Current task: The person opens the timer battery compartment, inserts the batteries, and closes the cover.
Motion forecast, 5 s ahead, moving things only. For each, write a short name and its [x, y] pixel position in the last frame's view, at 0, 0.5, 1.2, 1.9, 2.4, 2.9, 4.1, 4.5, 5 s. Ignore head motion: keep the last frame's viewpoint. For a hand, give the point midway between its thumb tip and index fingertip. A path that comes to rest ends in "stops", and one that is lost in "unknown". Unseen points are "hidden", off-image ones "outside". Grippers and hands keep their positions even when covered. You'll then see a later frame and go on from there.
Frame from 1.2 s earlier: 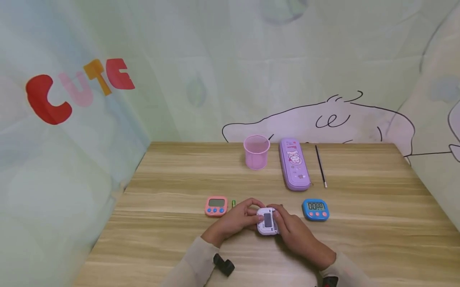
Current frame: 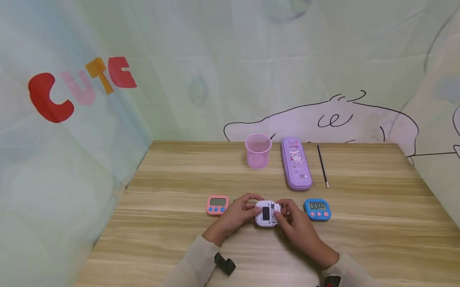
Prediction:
white digital timer: [267, 214] [266, 212] [261, 201] [261, 200] [261, 201] [262, 201] [261, 201] stops
white battery cover: [277, 210] [278, 213] [274, 220] [265, 236] stops
left hand: [254, 204] [253, 202] [247, 193] [247, 192] [247, 193] [247, 193] stops
right hand: [266, 207] [269, 208] [265, 214] [255, 230] [255, 232] [255, 231] [266, 217] [271, 207] [273, 210]

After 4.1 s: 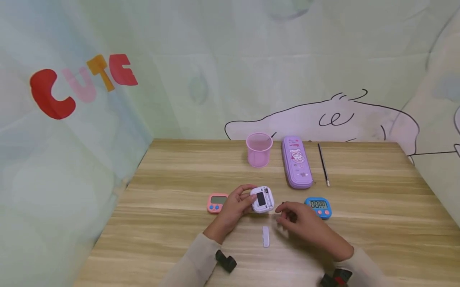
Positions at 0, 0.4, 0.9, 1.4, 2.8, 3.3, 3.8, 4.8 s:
white digital timer: [262, 199] [262, 200] [264, 203] [265, 205] [268, 211] stops
black battery: [284, 208] [284, 208] [284, 211] [285, 214] [277, 211] stops
left hand: [248, 191] [249, 192] [250, 193] [252, 196] [256, 202] stops
right hand: [267, 215] [272, 205] [273, 208] [273, 213] [266, 209] [265, 213] [265, 212] [266, 207]

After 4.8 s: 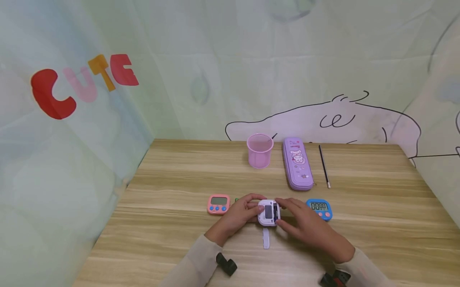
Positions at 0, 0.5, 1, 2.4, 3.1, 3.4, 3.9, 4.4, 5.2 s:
white digital timer: [269, 213] [268, 212] [268, 212] [267, 207] [265, 204] stops
black battery: [275, 212] [275, 211] [275, 212] [273, 206] [272, 203] stops
left hand: [256, 202] [256, 202] [256, 202] [254, 197] [253, 195] stops
right hand: [266, 209] [265, 208] [265, 209] [267, 207] [259, 230] [257, 232] [257, 236] stops

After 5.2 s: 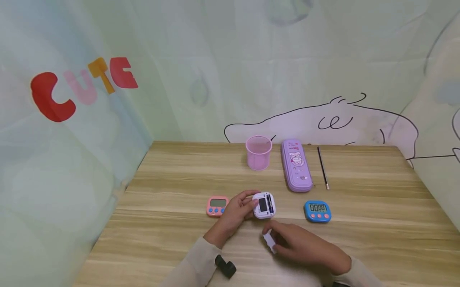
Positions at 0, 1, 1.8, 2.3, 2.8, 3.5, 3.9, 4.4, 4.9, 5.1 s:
white digital timer: [264, 205] [265, 209] [267, 213] stops
white battery cover: [270, 241] [276, 211] stops
left hand: [251, 195] [253, 198] [255, 202] stops
right hand: [259, 239] [266, 208] [266, 209] [266, 211] [266, 209] stops

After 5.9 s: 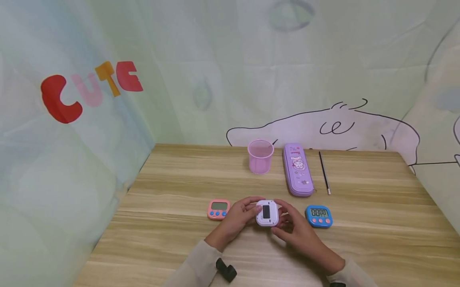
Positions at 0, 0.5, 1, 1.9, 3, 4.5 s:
white digital timer: [267, 213] [269, 210] [273, 204] [274, 202] [272, 203] [272, 208]
left hand: [255, 202] [255, 200] [259, 200] [256, 197] [254, 196] [216, 202]
right hand: [263, 213] [265, 211] [268, 207] [273, 211] [268, 203] [267, 210]

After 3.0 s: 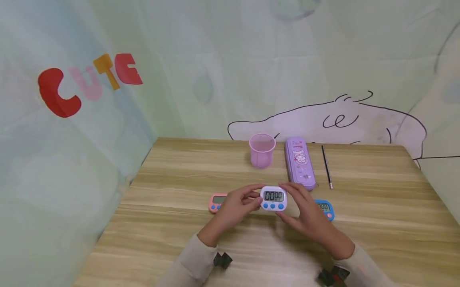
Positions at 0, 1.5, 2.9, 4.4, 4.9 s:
white digital timer: [273, 199] [274, 204] [274, 207] [272, 214] [272, 214]
pink digital timer: [218, 203] [218, 203] [221, 202] [238, 191] [255, 197]
left hand: [255, 191] [217, 197] [214, 202] [231, 192] [247, 197]
right hand: [269, 198] [268, 205] [269, 205] [259, 202] [259, 201]

